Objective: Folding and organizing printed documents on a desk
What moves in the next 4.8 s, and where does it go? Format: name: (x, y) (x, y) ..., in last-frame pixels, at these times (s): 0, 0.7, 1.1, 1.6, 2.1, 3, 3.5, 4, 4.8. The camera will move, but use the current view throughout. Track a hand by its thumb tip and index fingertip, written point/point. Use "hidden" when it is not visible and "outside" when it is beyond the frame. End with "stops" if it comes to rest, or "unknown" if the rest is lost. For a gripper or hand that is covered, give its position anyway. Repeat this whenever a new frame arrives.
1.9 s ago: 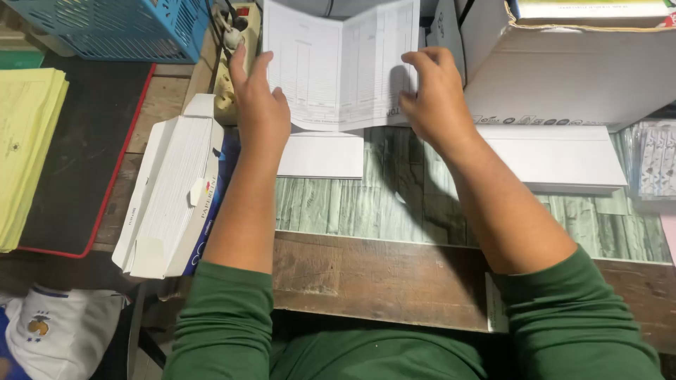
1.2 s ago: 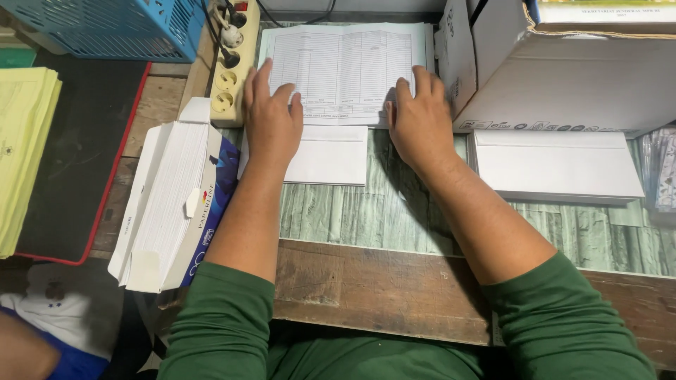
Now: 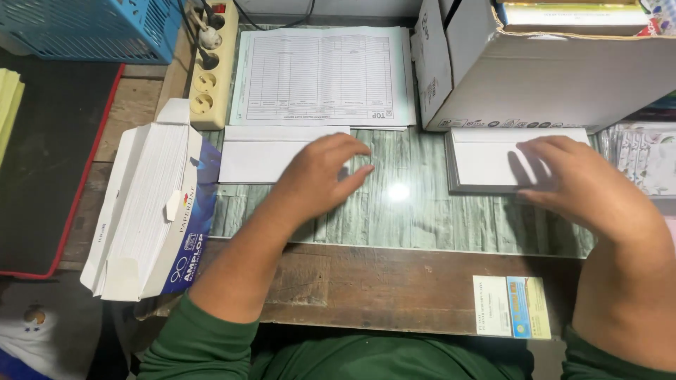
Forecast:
white envelope: (512, 156) (439, 206) (411, 189) (440, 176) (441, 175) (450, 163) (455, 172) (428, 135) (407, 202)
printed sheet with boxes and calendar grid: hidden hidden hidden hidden hidden (388, 167) (409, 206) (426, 204) (448, 253)
left hand: (370, 172)/(371, 153) (414, 200)/(412, 172) (400, 193)/(399, 167) (388, 172)/(398, 155) (403, 186)/(401, 163) (393, 163)/(388, 162) (400, 187)/(412, 193) (427, 193)/(423, 196) (428, 210)/(415, 166)
right hand: (525, 197)/(521, 147) (458, 218)/(458, 216) (449, 203)/(468, 172) (448, 197)/(452, 164) (446, 192)/(447, 165) (458, 183)/(465, 157) (458, 187)/(492, 147) (440, 200)/(432, 184) (458, 238)/(452, 240)

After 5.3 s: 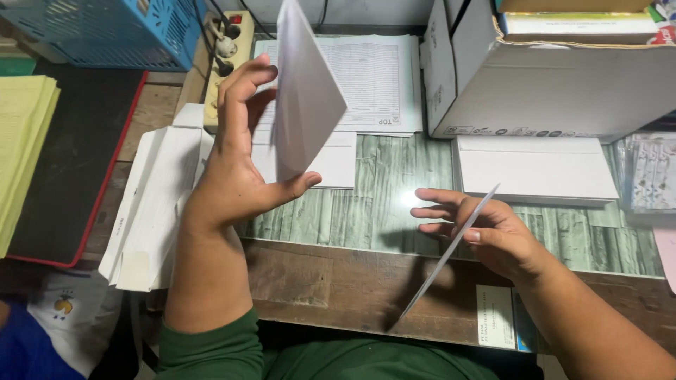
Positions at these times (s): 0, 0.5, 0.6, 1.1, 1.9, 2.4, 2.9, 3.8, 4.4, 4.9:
white envelope: (304, 95) (305, 152) (304, 152) (302, 158) (296, 158) stops
printed sheet with boxes and calendar grid: (448, 253) (448, 246) (449, 246) (442, 229) (439, 204) (440, 204) (436, 206) (432, 206) (452, 200) (440, 204)
left hand: (321, 174)/(271, 72) (291, 189)/(324, 132) (287, 188)/(323, 136) (282, 187)/(320, 158) (420, 218)/(408, 197) (417, 218)/(407, 197) (416, 210)/(405, 194) (421, 208)/(411, 204) (406, 193)/(404, 190) (422, 221)/(420, 197)
right hand: (464, 234)/(463, 240) (462, 235)/(454, 236) (461, 234)/(452, 235) (463, 218)/(446, 205) (438, 199)/(453, 195) (440, 204)/(445, 186) (440, 224)/(440, 187) (441, 227)/(437, 183) (457, 223)/(455, 163) (437, 229)/(443, 166)

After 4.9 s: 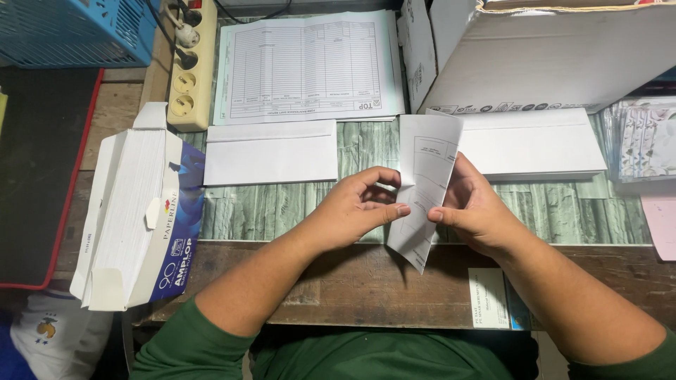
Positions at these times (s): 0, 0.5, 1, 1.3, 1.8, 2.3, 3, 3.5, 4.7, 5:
printed sheet with boxes and calendar grid: (425, 190) (408, 189) (418, 197) (418, 195) (413, 191) (417, 165) (416, 163) (425, 153) (429, 147) (411, 141)
left hand: (406, 210)/(404, 184) (390, 193)/(381, 180) (396, 200)/(388, 189) (392, 192)/(385, 181) (391, 189)/(382, 179) (363, 160)/(352, 156) (355, 154)/(343, 152) (338, 144)/(327, 142) (327, 137)/(317, 131) (301, 141)/(290, 109)
right hand: (423, 216)/(425, 149) (431, 213)/(422, 152) (429, 222)/(425, 181) (431, 219)/(424, 173) (431, 214)/(423, 160) (445, 184)/(436, 158) (450, 182)/(466, 123) (462, 164)/(467, 138) (496, 172)/(491, 112) (490, 170)/(505, 121)

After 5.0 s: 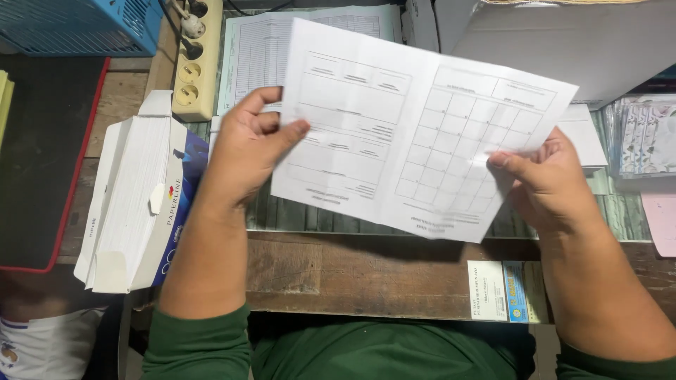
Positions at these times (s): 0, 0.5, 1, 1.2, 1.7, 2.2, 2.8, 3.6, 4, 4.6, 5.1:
printed sheet with boxes and calendar grid: (414, 132) (383, 252) (383, 243) (383, 252) stops
left hand: (305, 129)/(295, 98) (318, 230)/(283, 166) (396, 297)/(391, 230) (384, 293)/(356, 222) (399, 288)/(377, 223) (357, 282)/(314, 216) (388, 291)/(389, 223) (399, 291)/(386, 209) (363, 286)/(349, 206) (389, 275)/(382, 224) (356, 283)/(311, 217)
right hand: (492, 162)/(507, 114) (461, 244)/(499, 160) (385, 271)/(395, 216) (397, 267)/(414, 213) (413, 252)/(425, 211) (441, 254)/(460, 214) (397, 272)/(401, 218) (380, 265)/(385, 204) (395, 271)/(405, 206) (394, 264)/(395, 219) (433, 268)/(441, 219)

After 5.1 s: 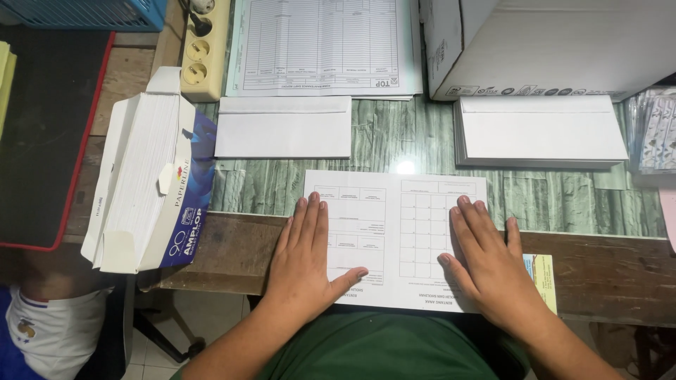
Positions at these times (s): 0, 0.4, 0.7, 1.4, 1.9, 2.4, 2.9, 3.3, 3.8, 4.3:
printed sheet with boxes and calendar grid: (393, 240) (394, 242) (392, 240) (392, 249) (400, 248) (399, 166) (313, 8) (333, 38) (318, 39) (318, 37)
left hand: (365, 271)/(322, 202) (390, 277)/(393, 191) (380, 266)/(374, 186) (342, 316)/(373, 277) (325, 294)/(340, 282) (267, 132)/(236, 95) (264, 123)/(207, 84) (288, 122)/(261, 93) (298, 131)/(283, 102) (302, 134)/(292, 107)
right hand: (444, 258)/(454, 209) (398, 245)/(397, 181) (402, 247)/(405, 185) (437, 314)/(404, 276) (470, 300)/(434, 273) (487, 176)/(448, 145) (362, 0)/outside (381, 84)/(365, 66) (359, 91)/(346, 71) (358, 98)/(342, 72)

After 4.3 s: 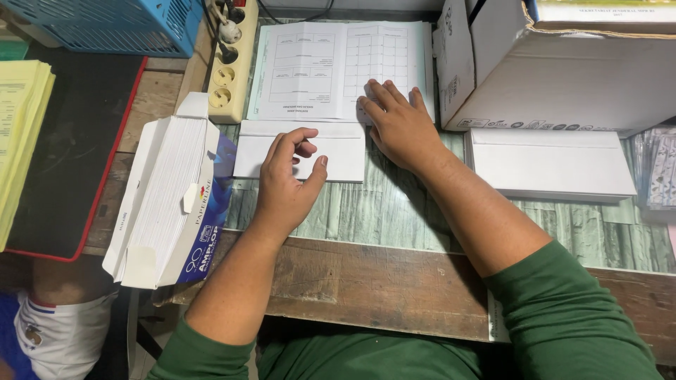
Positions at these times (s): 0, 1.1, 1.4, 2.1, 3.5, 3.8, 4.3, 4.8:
white envelope: (550, 163) (572, 157) (573, 158) (429, 219) (437, 186) (434, 191) (435, 183) (461, 172)
folded printed table form: hidden hidden hidden hidden hidden hidden (384, 167) (387, 182)
left hand: (323, 161)/(315, 136) (394, 223)/(398, 215) (426, 257)/(434, 251) (402, 207)/(374, 170) (391, 195)/(382, 157) (397, 205)/(393, 191) (399, 204)/(374, 179) (364, 166)/(370, 158)
right hand: (375, 127)/(361, 101) (500, 211)/(513, 149) (521, 187)/(521, 178) (400, 269)/(389, 273) (429, 220)/(419, 208) (426, 218)/(414, 204) (434, 205)/(433, 194) (473, 183)/(488, 142)

